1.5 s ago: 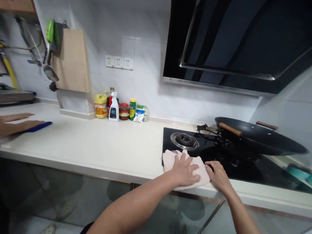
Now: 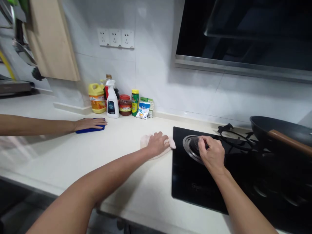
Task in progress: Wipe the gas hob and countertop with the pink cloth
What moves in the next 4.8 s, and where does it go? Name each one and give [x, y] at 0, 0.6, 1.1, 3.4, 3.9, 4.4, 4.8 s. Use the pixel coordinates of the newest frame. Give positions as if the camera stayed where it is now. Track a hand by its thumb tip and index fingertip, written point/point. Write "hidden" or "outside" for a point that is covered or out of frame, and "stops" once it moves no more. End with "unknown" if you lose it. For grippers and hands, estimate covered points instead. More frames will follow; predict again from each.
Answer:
pink cloth: [157, 144] [178, 133] [162, 124] [156, 156] [155, 160] stops
left hand: [169, 141]/[168, 139] [190, 136]/[187, 131] [171, 124]/[169, 122] [171, 160]/[168, 151] [171, 164]/[168, 154] [172, 164]/[168, 153] [172, 164]/[171, 153]
right hand: [201, 139]/[199, 139] [169, 166]/[171, 172] [169, 173]/[171, 175] unknown

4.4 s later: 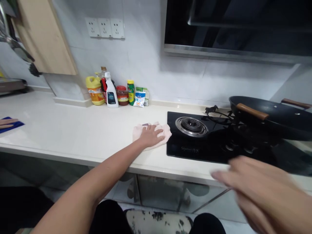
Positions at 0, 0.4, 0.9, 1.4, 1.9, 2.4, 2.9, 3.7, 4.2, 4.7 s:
pink cloth: [152, 135] [153, 135] [157, 117] [158, 120] [146, 156] [99, 138] [122, 116] [139, 149] [111, 129] [146, 133]
left hand: [165, 137]/[163, 131] [166, 137]/[165, 131] [167, 117]/[164, 114] [167, 120]/[165, 118] [156, 161]/[159, 150] [114, 134]/[112, 129] [133, 112]/[128, 111] [148, 156]/[152, 144] [123, 126]/[121, 122] [156, 135]/[155, 129]
right hand: [218, 179]/[203, 170] [183, 128]/[178, 128] [176, 135]/[171, 135] [182, 126]/[178, 125] [185, 129]/[182, 130] [179, 132]/[175, 132] [175, 134]/[171, 136] [180, 132]/[177, 133] [177, 133]/[174, 135] [179, 131]/[176, 132]

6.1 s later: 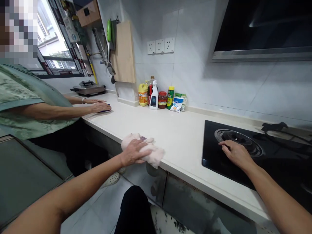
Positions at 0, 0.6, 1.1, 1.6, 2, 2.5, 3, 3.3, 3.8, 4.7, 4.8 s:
pink cloth: [143, 150] [132, 146] [173, 171] [130, 142] [151, 138] [197, 152] [198, 155] [209, 151] [207, 123] [257, 133] [263, 136]
left hand: [145, 162]/[149, 153] [139, 155]/[141, 144] [180, 189]/[181, 169] [138, 137]/[139, 136] [160, 133]/[160, 134] [212, 149]/[213, 151] [212, 171]/[209, 149] [225, 165]/[220, 149] [220, 125]/[214, 119] [277, 141]/[267, 132] [283, 147]/[274, 137]
right hand: [223, 146]/[218, 145] [222, 145]/[217, 143] [223, 147]/[218, 146] [227, 143]/[221, 142] [256, 133]/[248, 129] [249, 134]/[242, 132] [246, 135]/[238, 133] [262, 132]/[253, 128] [200, 147]/[198, 145] [238, 131]/[234, 124] [238, 130]/[233, 124]

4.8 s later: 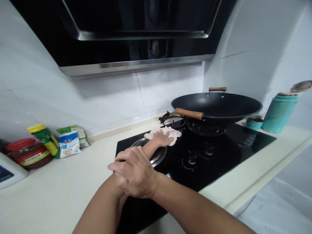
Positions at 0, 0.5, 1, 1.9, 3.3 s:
pink cloth: [163, 136] [173, 152] [164, 177] [124, 205] [171, 177]
left hand: [174, 138]/[169, 131] [185, 159]/[182, 147] [172, 195]/[174, 172] [105, 187]/[110, 187] [94, 194]/[102, 196]
right hand: [115, 175]/[108, 168] [122, 166]/[114, 162] [131, 154]/[123, 152] [111, 209]/[113, 182] [160, 171]/[159, 161]

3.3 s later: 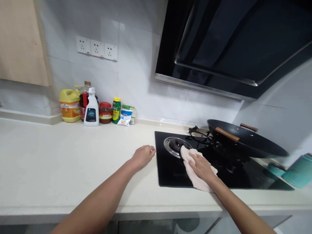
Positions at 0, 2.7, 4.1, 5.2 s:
pink cloth: [197, 168] [198, 158] [184, 202] [251, 179]
right hand: [191, 161]/[189, 155] [192, 155]/[194, 153] [181, 203]/[188, 197] [241, 169]/[245, 168]

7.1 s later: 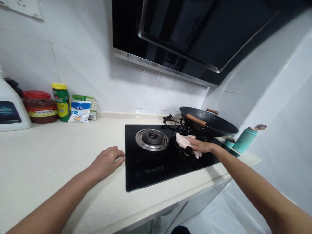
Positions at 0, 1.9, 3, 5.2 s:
pink cloth: [188, 144] hidden [165, 166] [189, 144]

